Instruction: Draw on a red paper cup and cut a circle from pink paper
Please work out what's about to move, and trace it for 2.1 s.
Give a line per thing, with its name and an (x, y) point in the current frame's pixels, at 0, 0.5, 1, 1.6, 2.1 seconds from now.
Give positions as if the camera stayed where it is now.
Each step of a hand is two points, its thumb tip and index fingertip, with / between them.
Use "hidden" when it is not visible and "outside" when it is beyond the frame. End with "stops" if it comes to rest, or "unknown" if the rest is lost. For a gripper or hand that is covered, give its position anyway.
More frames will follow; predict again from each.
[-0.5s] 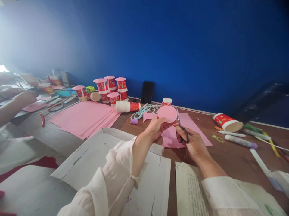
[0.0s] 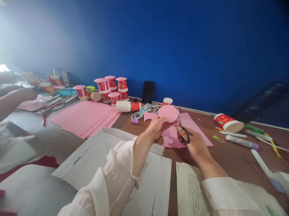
pink paper circle: (168, 113) (168, 113) (169, 112) (179, 121) (177, 120)
black-handled scissors: (182, 127) (181, 127) (186, 125) (198, 124) (194, 123)
left hand: (172, 119)/(174, 114) (172, 119)/(173, 114) (171, 118)/(172, 114) (181, 128)/(177, 125) (179, 121)/(176, 121)
right hand: (177, 127)/(174, 127) (178, 127)/(175, 129) (181, 126)/(179, 122) (188, 125)/(190, 120) (184, 126)/(187, 120)

